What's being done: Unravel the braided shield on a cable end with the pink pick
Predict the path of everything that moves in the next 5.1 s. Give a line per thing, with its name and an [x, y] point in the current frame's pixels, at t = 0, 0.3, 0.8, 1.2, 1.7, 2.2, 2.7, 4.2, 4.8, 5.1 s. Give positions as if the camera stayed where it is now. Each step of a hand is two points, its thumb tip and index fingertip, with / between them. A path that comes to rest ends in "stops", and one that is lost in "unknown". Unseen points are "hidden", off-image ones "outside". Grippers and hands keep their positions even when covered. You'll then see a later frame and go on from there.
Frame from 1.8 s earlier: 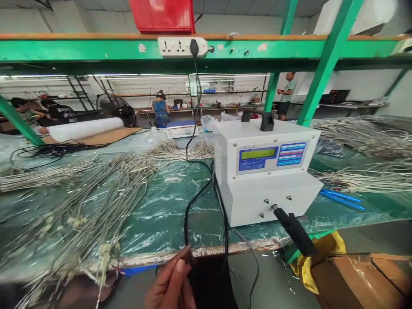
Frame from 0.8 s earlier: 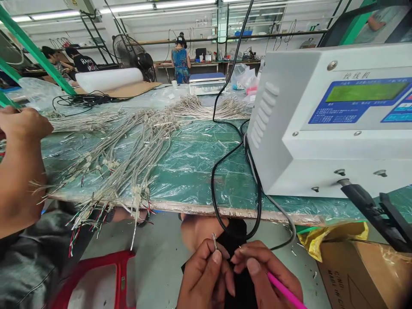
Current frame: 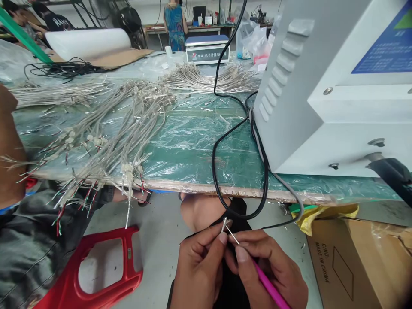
braided shielded cable: [223, 227] [223, 227] [225, 228] [224, 227] [230, 232] stops
pink-handled pick: [261, 276] [262, 275] [264, 267] [262, 275] [260, 276] [274, 282] [267, 283] [255, 296] [272, 285] [272, 285]
left hand: [229, 230]/[233, 222] [229, 230]/[231, 221] [231, 230]/[236, 224] [228, 228]/[234, 226] [234, 237]/[243, 233] [233, 232]/[240, 230] [233, 235]/[235, 224] [236, 244]/[238, 232] [239, 236]/[242, 229] [239, 237]/[242, 230]
right hand: [240, 248]/[240, 256] [239, 245]/[239, 251] [242, 241]/[241, 246] [241, 248]/[238, 256] [239, 246]/[237, 250] [252, 256]/[249, 261] [245, 254]/[241, 260] [238, 273]/[234, 274] [250, 255]/[245, 262] [251, 257]/[246, 263]

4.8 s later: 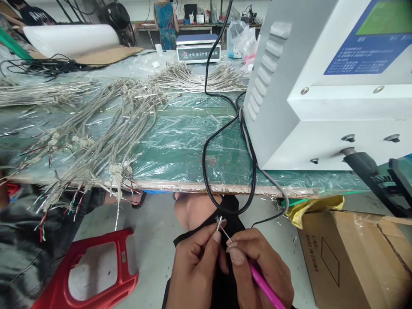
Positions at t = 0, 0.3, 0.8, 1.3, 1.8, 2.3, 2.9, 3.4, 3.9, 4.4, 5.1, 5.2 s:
braided shielded cable: [218, 226] [218, 226] [219, 227] [218, 227] [218, 228] [218, 227] [219, 227] [221, 228] [215, 233] [214, 231] [207, 227] [210, 225]
pink-handled pick: [256, 275] [256, 275] [253, 264] [259, 280] [257, 276] [258, 257] [258, 280] [253, 275] [270, 275] [258, 282] [265, 277] [260, 276]
left hand: [227, 231]/[231, 225] [227, 232]/[231, 225] [228, 231]/[229, 257] [224, 232]/[232, 232] [227, 233]/[234, 235] [224, 230]/[232, 252] [227, 232]/[236, 240] [226, 232]/[234, 229] [218, 235]/[221, 236] [221, 238]/[223, 234] [213, 231]/[220, 239] [216, 231]/[223, 238]
right hand: [237, 249]/[232, 255] [238, 250]/[233, 257] [233, 242]/[228, 245] [241, 257]/[234, 260] [238, 248]/[232, 257] [239, 239]/[235, 240] [237, 253]/[231, 265] [234, 250]/[228, 258] [249, 247]/[242, 254] [239, 258]/[231, 266] [243, 252]/[234, 260] [239, 257]/[229, 263]

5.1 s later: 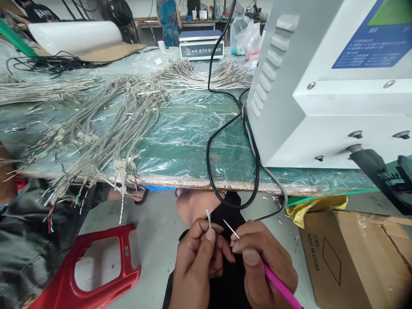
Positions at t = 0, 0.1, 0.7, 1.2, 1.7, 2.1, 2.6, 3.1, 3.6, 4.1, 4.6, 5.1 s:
braided shielded cable: [209, 221] [212, 220] [217, 223] [219, 223] [218, 223] [218, 223] [223, 225] [222, 225] [222, 225] [223, 225] [224, 225] [218, 228]
pink-handled pick: [267, 271] [262, 270] [256, 271] [254, 265] [261, 274] [260, 274] [260, 260] [268, 282] [265, 279] [264, 280] [261, 277] [275, 274]
left hand: [215, 226]/[222, 233] [218, 225]/[225, 233] [223, 228]/[229, 233] [225, 229]/[232, 237] [224, 229]/[230, 241] [225, 229]/[230, 243] [227, 230]/[230, 260] [227, 230]/[232, 240] [230, 233]/[233, 252] [230, 234]/[237, 242] [231, 234]/[237, 245] [223, 232]/[231, 233]
right hand: [245, 246]/[236, 254] [241, 251]/[231, 257] [235, 249]/[229, 258] [233, 243]/[226, 250] [240, 253]/[231, 260] [239, 250]/[231, 261] [241, 236]/[232, 245] [248, 260]/[238, 270] [245, 254]/[237, 266] [243, 255]/[235, 266] [239, 248]/[232, 262] [257, 246]/[246, 257]

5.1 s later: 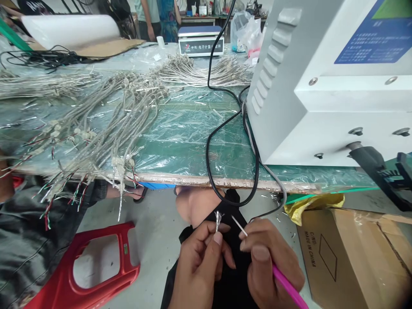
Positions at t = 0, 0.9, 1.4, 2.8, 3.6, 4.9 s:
pink-handled pick: [274, 270] [260, 275] [268, 270] [262, 281] [265, 249] [266, 248]
right hand: [257, 242]/[245, 254] [239, 249]/[233, 261] [249, 241]/[240, 255] [242, 254]/[237, 271] [247, 224]/[240, 236] [251, 225]/[242, 236]

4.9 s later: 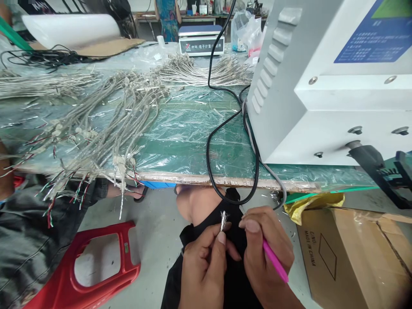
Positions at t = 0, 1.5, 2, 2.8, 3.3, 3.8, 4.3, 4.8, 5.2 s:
pink-handled pick: [265, 245] [270, 279] [269, 276] [275, 284] [273, 285] [272, 283] [270, 282] [269, 261] [267, 247]
left hand: [227, 232]/[235, 233] [224, 235]/[224, 213] [226, 237]/[225, 215] [218, 240]/[223, 220] [221, 239]/[225, 220] [222, 239]/[225, 219] [223, 238]/[225, 219] [223, 241]/[228, 223] [217, 240]/[224, 224]
right hand: [251, 223]/[242, 234] [250, 253]/[237, 252] [249, 245]/[236, 243] [259, 253]/[242, 256] [259, 256]/[242, 260] [254, 254]/[239, 259] [253, 252]/[239, 258] [254, 231]/[241, 235] [252, 226]/[243, 229]

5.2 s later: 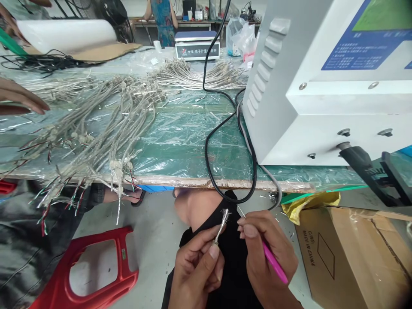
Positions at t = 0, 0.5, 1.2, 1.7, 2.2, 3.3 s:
pink-handled pick: [265, 248] [267, 287] [267, 277] [278, 287] [268, 289] [267, 290]
right hand: [249, 227]/[241, 230] [250, 267]/[236, 272] [248, 249]/[238, 259] [265, 260]/[246, 267] [252, 265]/[239, 274] [252, 269]/[239, 279]

